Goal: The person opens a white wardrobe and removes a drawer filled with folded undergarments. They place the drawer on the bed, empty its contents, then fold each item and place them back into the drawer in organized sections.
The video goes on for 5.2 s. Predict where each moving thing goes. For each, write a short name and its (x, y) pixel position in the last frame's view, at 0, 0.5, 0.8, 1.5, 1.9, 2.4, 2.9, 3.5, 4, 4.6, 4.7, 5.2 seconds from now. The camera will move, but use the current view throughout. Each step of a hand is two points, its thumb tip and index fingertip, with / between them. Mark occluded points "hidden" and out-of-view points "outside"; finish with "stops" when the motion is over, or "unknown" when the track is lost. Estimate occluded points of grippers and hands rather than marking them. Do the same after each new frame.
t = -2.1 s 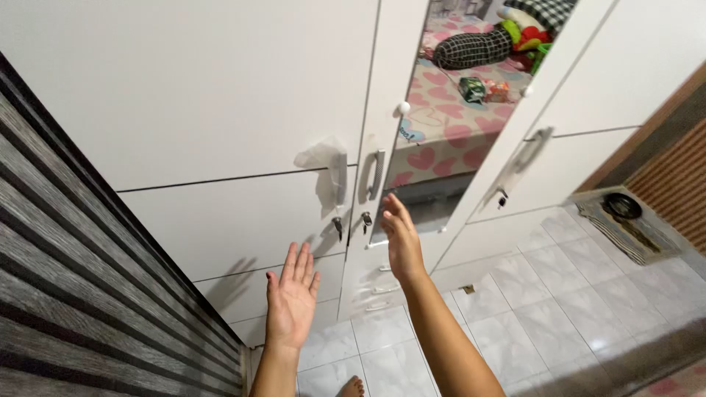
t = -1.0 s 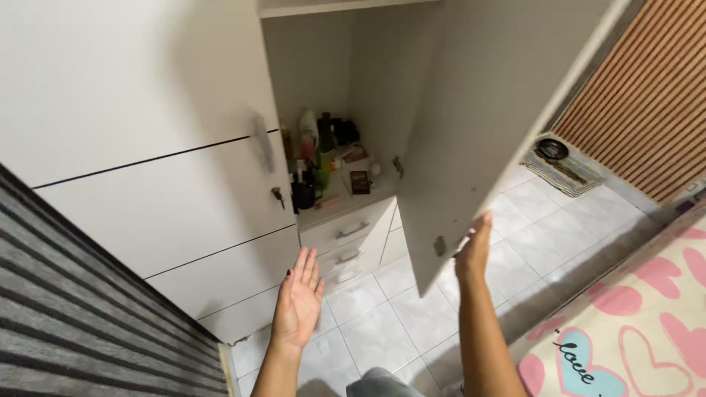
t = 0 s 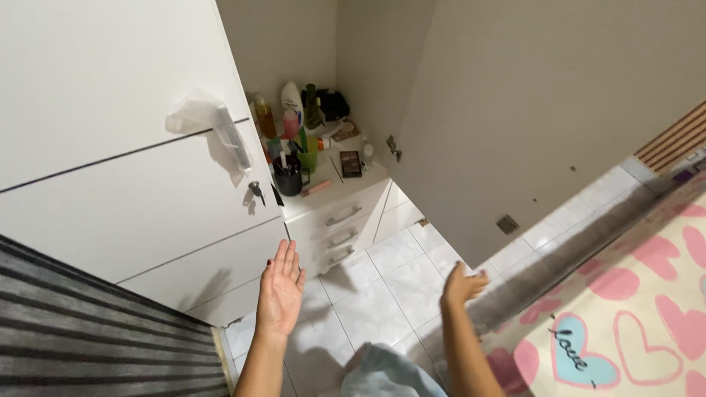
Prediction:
white drawer: (340, 213) (340, 213) (349, 209) (370, 205) (370, 218) (386, 228) (400, 237) (406, 244) (410, 254) (412, 264) (414, 267) (428, 308)
left hand: (270, 261)/(286, 240) (274, 272)/(284, 254) (291, 287)/(295, 275) (317, 278)/(307, 281) (331, 268)/(317, 266) (348, 291)/(325, 275) (353, 307)/(336, 289) (361, 312)/(342, 293) (354, 287)/(350, 295) (334, 276)/(330, 273) (337, 281)/(331, 280) (343, 313)/(339, 314)
right hand: (460, 258)/(487, 269) (364, 240)/(364, 246) (364, 231)/(361, 233) (396, 244)/(392, 255) (391, 245)/(401, 257) (410, 263)/(407, 270) (424, 281)/(422, 288) (432, 287)/(430, 293) (437, 300)/(435, 304) (442, 310)/(438, 317) (447, 318)/(442, 326) (466, 370)/(462, 376)

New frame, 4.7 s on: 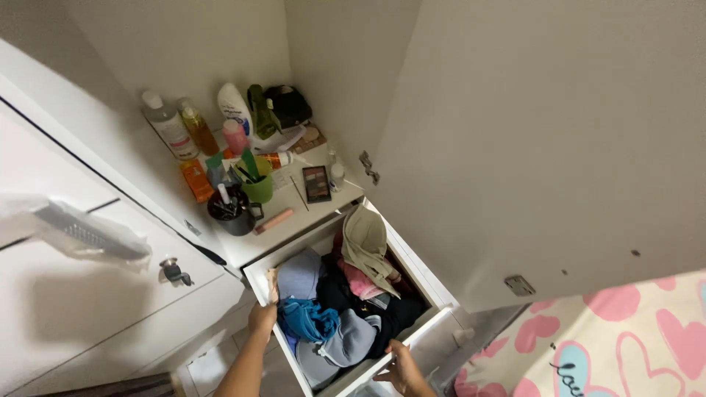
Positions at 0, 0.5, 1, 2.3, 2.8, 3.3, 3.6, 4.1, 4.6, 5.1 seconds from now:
white drawer: (342, 300) (352, 340) outside outside (642, 394) (678, 380) stops
lavender blue bra: (299, 275) (299, 275) (299, 275) (299, 275) (299, 275) (299, 275) (299, 275) (299, 275) (299, 275) (553, 303)
gray bra: (342, 344) (342, 344) (342, 344) (342, 344) (342, 344) (342, 344) (562, 385) outside outside outside
teal underwear: (308, 320) (308, 320) (308, 320) (308, 320) (308, 320) (308, 320) (527, 338) outside outside outside
bundle of cream, pink and black undergarments: (365, 257) (365, 257) (365, 257) (365, 257) (365, 257) (664, 340) (635, 328) outside outside outside
bundle of yellow, pink and gray underwear: hidden hidden hidden hidden hidden hidden hidden outside outside (675, 395)
left hand: (273, 302)/(268, 298) (277, 340)/(276, 338) (337, 387)/(336, 388) (505, 355)/(501, 346) (545, 332)/(536, 331) outside/(620, 368) (601, 393)/(610, 375) outside outside (588, 340)/(555, 286)
right hand: (389, 339)/(385, 346) (406, 396)/outside outside outside outside (619, 374)/(650, 351) (629, 376)/(645, 359) outside outside outside/(625, 360)

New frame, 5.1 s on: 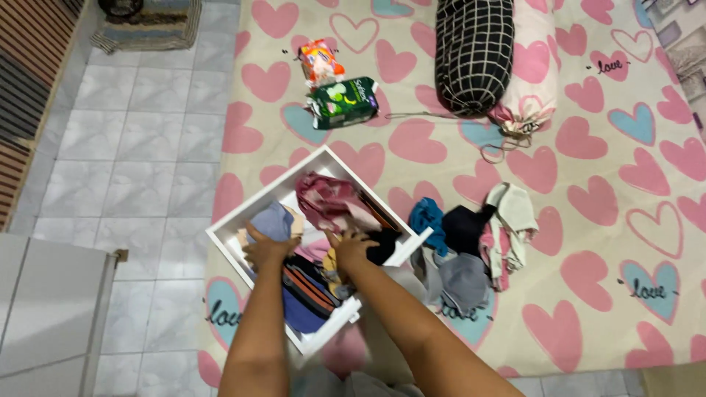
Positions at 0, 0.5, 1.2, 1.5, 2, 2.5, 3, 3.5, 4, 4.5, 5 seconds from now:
white drawer: (312, 248) (312, 248) (312, 248) (312, 248) (312, 248) (312, 248) (312, 248) (312, 248) (329, 256) (340, 252) (340, 252)
dark pink bra: (329, 201) (329, 201) (329, 201) (329, 201) (329, 201) (340, 194) (442, 190) (602, 274) (502, 242) (457, 264) (465, 256)
beige bra: (296, 221) (282, 223) (555, 187) (496, 170) stops
lavender blue bra: (270, 224) (268, 216) (509, 170) (472, 216) (471, 199) stops
orange-brown wallet: (375, 210) (375, 210) (375, 210) (375, 210) (401, 215) (402, 224) stops
stack of folded blue and black underwear: (308, 296) (308, 296) (308, 296) (308, 296) (328, 289) (332, 296) (331, 253) (513, 205) (545, 183) stops
bundle of yellow, pink and gray underwear: (331, 260) (321, 243) (601, 248) (510, 241) (524, 238) stops
left hand: (299, 240)/(243, 222) (280, 237)/(244, 222) (528, 213)/(489, 160) (492, 228)/(477, 200) (335, 273)/(320, 250) (325, 320)/(332, 265) (336, 259)/(327, 237) (500, 236)/(466, 184) (390, 282)/(388, 267) (451, 229)/(457, 228) (472, 263)/(467, 249)
right hand: (343, 284)/(330, 227) (331, 251)/(326, 227) (592, 250)/(622, 239) (505, 260)/(518, 244) (406, 223)/(400, 208) (332, 217)/(336, 188) (437, 216)/(459, 191) (591, 286)/(612, 275) (522, 262)/(517, 232) (466, 258)/(458, 235) (484, 266)/(482, 228)

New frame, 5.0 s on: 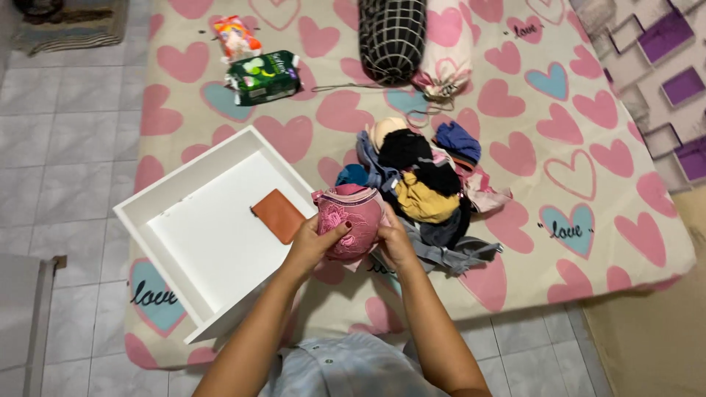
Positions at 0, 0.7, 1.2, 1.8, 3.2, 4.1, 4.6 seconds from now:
dark pink bra: (349, 222) (171, 278) (189, 253) (223, 202) (249, 191) (218, 184) (257, 203)
beige bra: (388, 130) (388, 130) (388, 130) (388, 130) (388, 130) (365, 128) (369, 144)
orange-brown wallet: (279, 215) (282, 223) (326, 182) (333, 197) (283, 201) stops
left hand: (347, 225)/(348, 214) (163, 275)/(172, 269) (182, 242)/(189, 238) (208, 191)/(217, 196) (248, 197)/(236, 191) (263, 180)/(236, 160) (333, 173)/(333, 164)
right hand: (373, 229)/(370, 195) (274, 223)/(288, 214) (339, 185)/(338, 183) (347, 209)/(348, 197) (254, 217)/(252, 205) (371, 147)/(380, 137) (395, 164)/(392, 156)

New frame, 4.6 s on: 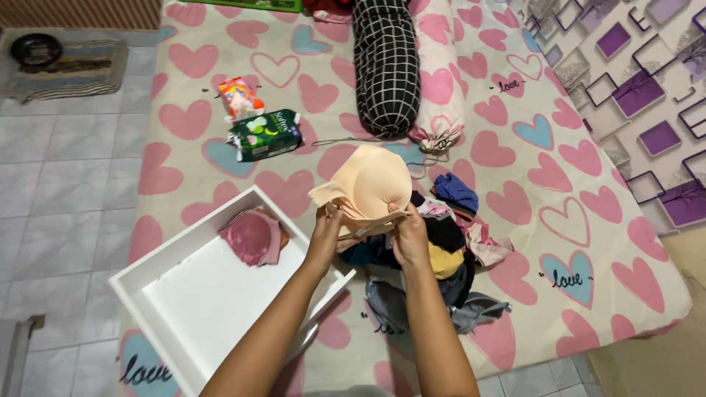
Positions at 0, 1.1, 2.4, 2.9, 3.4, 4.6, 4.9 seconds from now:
beige bra: (367, 190) (241, 259) (246, 218) (242, 231) (236, 226) (227, 218) (227, 218)
lavender blue bra: (356, 208) (356, 208) (356, 208) (356, 208) (356, 208) (358, 214) (336, 246)
black underwear: (390, 196) (390, 196) (390, 196) (390, 196) (390, 196) (327, 192) (334, 193)
left hand: (332, 214)/(333, 204) (227, 278)/(212, 247) (254, 236)/(251, 208) (263, 239)/(242, 215) (261, 229)/(235, 207) (337, 232)/(330, 209) (319, 219)/(322, 207)
right hand: (394, 206)/(391, 198) (270, 290)/(265, 289) (259, 231)/(279, 227) (264, 247)/(261, 224) (335, 220)/(334, 213) (385, 198)/(376, 190) (360, 226)/(356, 226)

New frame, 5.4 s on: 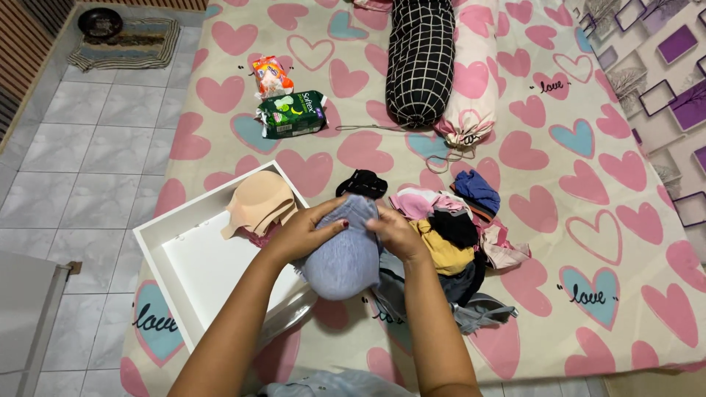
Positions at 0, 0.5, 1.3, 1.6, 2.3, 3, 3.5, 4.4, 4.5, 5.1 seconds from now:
lavender blue bra: (344, 251) (323, 246) (251, 235) (253, 206) (248, 184) (261, 169) (255, 175) (295, 188) stops
gray bra: (463, 312) (463, 312) (463, 312) (463, 312) (463, 312) (463, 312) (420, 291) (462, 222) (455, 225) (418, 261)
left hand: (344, 227)/(347, 203) (307, 202)/(306, 171) (212, 224)/(232, 225) (239, 198)/(238, 211) (270, 204)/(248, 186) (277, 182)/(250, 171) (264, 201)/(232, 185) (406, 273)/(402, 233) (405, 277)/(402, 241) (391, 279)/(385, 270)
right hand: (368, 220)/(358, 207) (366, 218)/(321, 203) (303, 246)/(286, 250) (260, 205)/(282, 195) (278, 191)/(292, 199) (389, 197)/(385, 194) (396, 274)/(404, 261) (524, 208)/(536, 195) (519, 211)/(539, 199) (409, 293)/(409, 296)

